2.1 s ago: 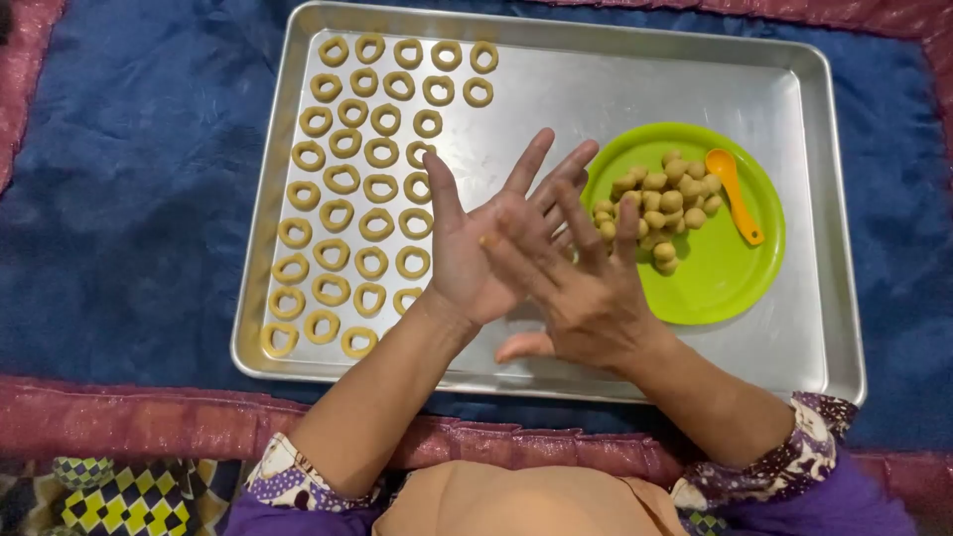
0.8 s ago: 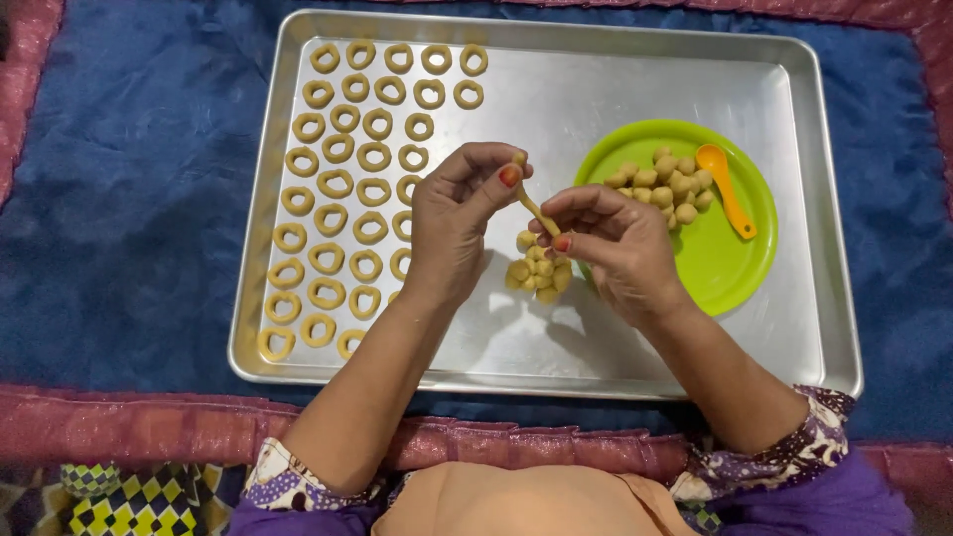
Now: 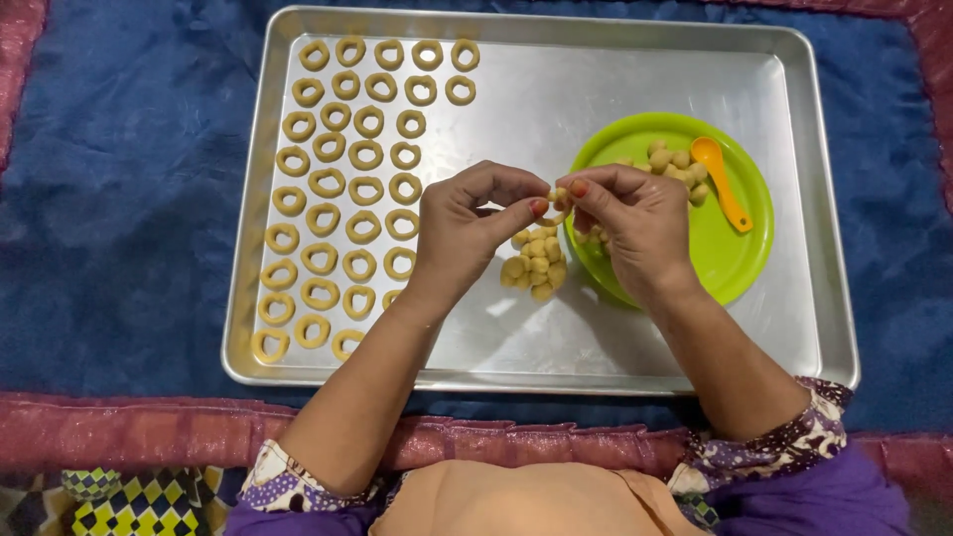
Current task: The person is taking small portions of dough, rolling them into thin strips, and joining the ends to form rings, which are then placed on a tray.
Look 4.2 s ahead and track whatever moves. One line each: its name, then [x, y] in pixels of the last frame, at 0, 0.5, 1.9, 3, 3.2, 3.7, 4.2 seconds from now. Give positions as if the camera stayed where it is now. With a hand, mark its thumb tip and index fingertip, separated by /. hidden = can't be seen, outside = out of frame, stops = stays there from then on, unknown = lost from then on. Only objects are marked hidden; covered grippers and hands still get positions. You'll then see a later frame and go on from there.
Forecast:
piece of yellow dough: [551, 208] [513, 141] hidden [444, 118] stops
piece of yellow dough: hidden hidden hidden [499, 256] [471, 260] [469, 258] [474, 248]
left hand: [544, 204]/[543, 192] [505, 156]/[505, 116] [473, 81]/[467, 50] [393, 168]/[505, 125] [390, 169]/[504, 125] [395, 166]/[512, 126] [393, 170]/[524, 131]
right hand: [570, 183]/[567, 183] [528, 129]/[525, 126] [519, 225]/[514, 228] [467, 376]/[461, 268] [472, 366]/[464, 264] [473, 361]/[460, 256] [476, 356]/[464, 251]

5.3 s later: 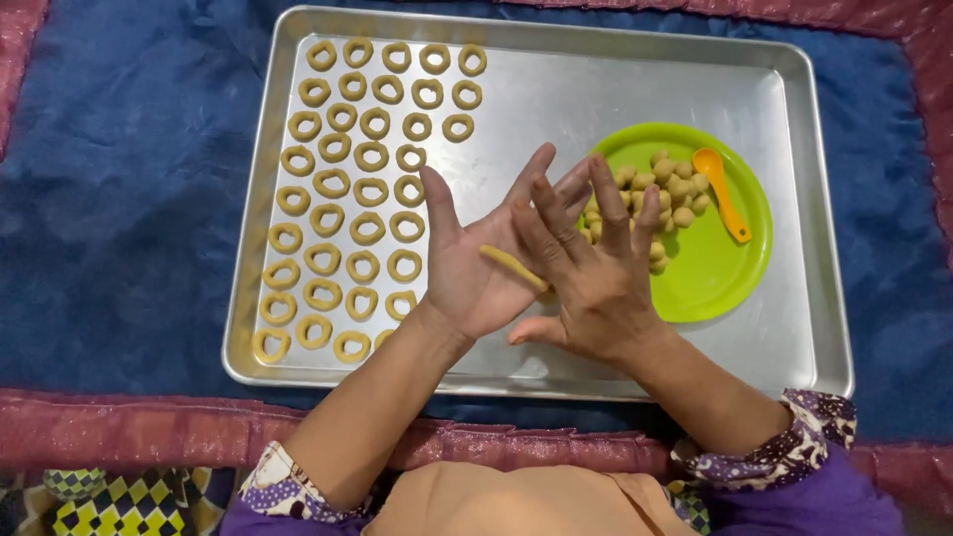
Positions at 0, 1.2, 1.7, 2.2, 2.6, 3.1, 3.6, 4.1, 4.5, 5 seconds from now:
piece of yellow dough: [515, 268] hidden [463, 279] [506, 245] [544, 214] [547, 221] [555, 220] [498, 148] [455, 152] [452, 162]
left hand: [419, 172]/[557, 147] [421, 176]/[553, 147] [422, 167]/[547, 142] [493, 193]/[588, 183] [546, 199]/[552, 196] [530, 189]/[519, 178] [549, 216]/[545, 207] [486, 148]/[489, 121] [447, 146]/[444, 123] [448, 109]/[433, 63]
right hand: [493, 332]/[511, 206] [488, 373]/[474, 262] [473, 387]/[455, 281] [540, 253]/[537, 236] [552, 242]/[557, 185] [581, 222]/[580, 202] [581, 196]/[573, 194] [510, 134]/[512, 129] [472, 141]/[477, 144] [507, 160]/[511, 167]

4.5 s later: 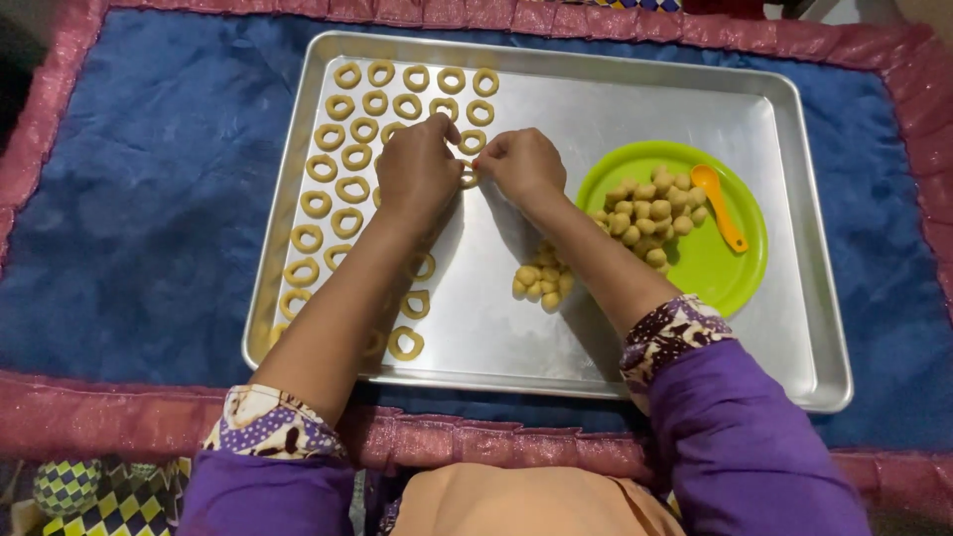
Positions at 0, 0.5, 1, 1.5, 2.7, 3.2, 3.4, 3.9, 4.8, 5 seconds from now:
piece of yellow dough: hidden hidden hidden hidden [488, 308] [514, 291] [524, 284] [489, 297] [510, 278] [493, 287]
left hand: [457, 168]/[454, 146] [460, 134]/[447, 90] [476, 188]/[524, 162] [429, 199]/[549, 154] [429, 201]/[554, 169] [439, 202]/[561, 174] [439, 204]/[562, 175] [441, 193]/[562, 171] [433, 209]/[556, 175] [438, 199]/[556, 169]
right hand: [481, 164]/[485, 166] [516, 183]/[520, 189] [556, 246]/[555, 225] [505, 375]/[502, 264] [493, 411]/[480, 307] [497, 395]/[487, 297] [496, 357]/[514, 248] [494, 419]/[474, 313] [500, 363]/[508, 259] [494, 387]/[484, 284]

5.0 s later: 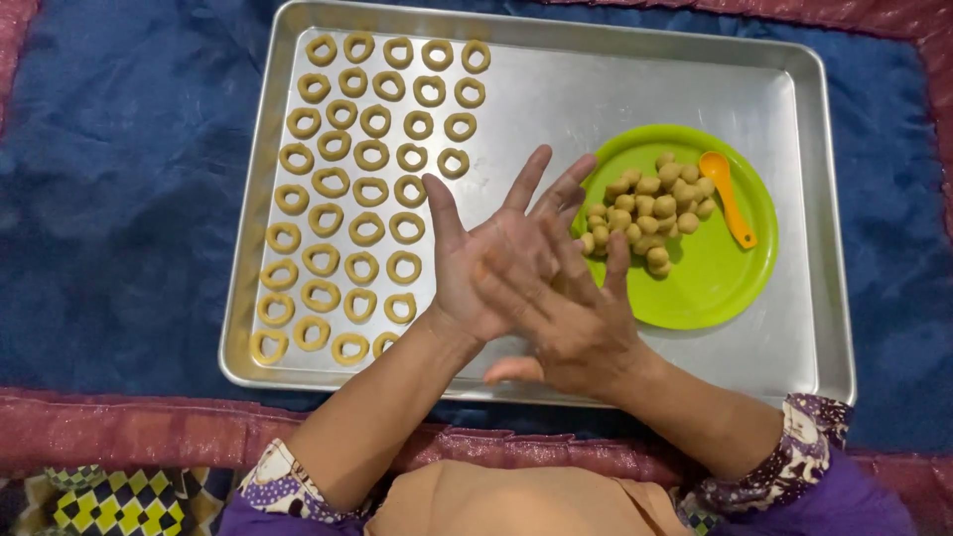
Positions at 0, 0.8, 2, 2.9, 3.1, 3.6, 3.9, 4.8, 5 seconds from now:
piece of yellow dough: [479, 271] [478, 273] [578, 213] [572, 222] [569, 231] [559, 222] [487, 198] [441, 205] [441, 205]
left hand: [421, 178]/[547, 146] [422, 175]/[551, 148] [568, 215]/[580, 204] [553, 218]/[553, 206] [552, 226]/[554, 210] [546, 218]/[552, 199] [471, 199]/[474, 170] [442, 153]/[444, 104] [488, 169]/[490, 121]
right hand: [480, 374]/[470, 268] [477, 384]/[470, 273] [585, 217]/[582, 172] [592, 213]/[586, 195] [590, 218]/[602, 179] [552, 212]/[563, 197] [494, 183]/[499, 173] [541, 211]/[528, 211] [549, 261]/[529, 244]

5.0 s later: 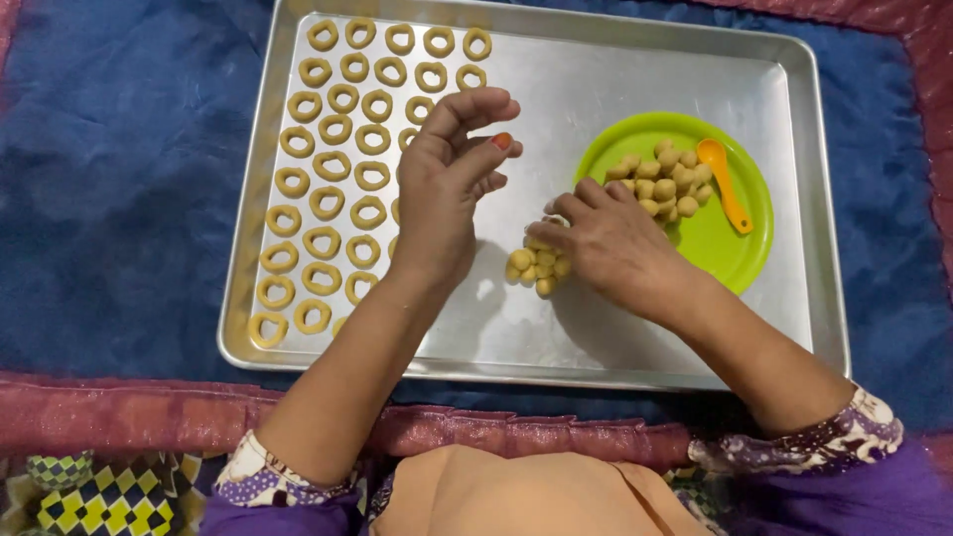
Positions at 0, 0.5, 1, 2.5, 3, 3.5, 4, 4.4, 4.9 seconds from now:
piece of yellow dough: [520, 261] [517, 273] [553, 228] hidden [516, 241] [531, 248] [502, 248] [500, 253] [497, 258]
left hand: [499, 151]/[501, 102] [501, 175]/[500, 146] [491, 161]/[535, 129] [424, 164]/[560, 135] [437, 169]/[560, 144] stops
right hand: [556, 248]/[536, 231] [523, 265]/[525, 263] [554, 234]/[549, 220] [497, 359]/[499, 250] [498, 336]/[511, 216] [508, 311]/[531, 207] [496, 346]/[498, 240] [497, 372]/[489, 266] [502, 362]/[494, 259]

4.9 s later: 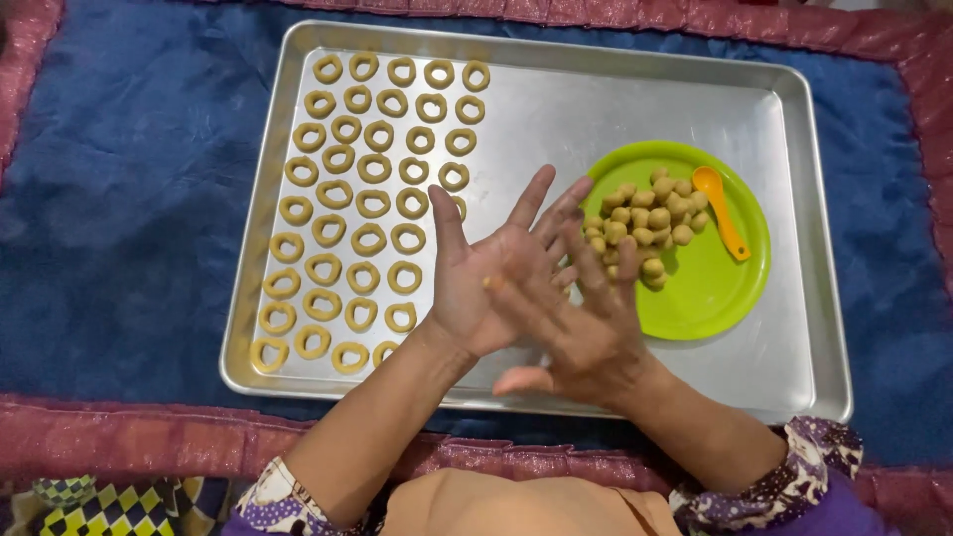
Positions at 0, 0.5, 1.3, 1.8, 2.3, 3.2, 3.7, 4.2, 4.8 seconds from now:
piece of yellow dough: [488, 281] [498, 271] [493, 265] [489, 261] [500, 264] [521, 269] [576, 219] [532, 223] [533, 214]
left hand: [431, 190]/[551, 171] [433, 191]/[554, 172] [432, 187]/[560, 167] [431, 188]/[556, 165] [433, 182]/[559, 165] [452, 192]/[572, 170] [572, 225]/[572, 213] [524, 187]/[523, 180] [521, 208]/[517, 193]
right hand: [493, 385]/[485, 282] [489, 374]/[497, 257] [492, 369]/[493, 258] [485, 366]/[491, 256] [485, 374]/[486, 261] [510, 309]/[522, 239] [598, 231]/[572, 197] [537, 289]/[543, 251] [544, 196]/[546, 183]

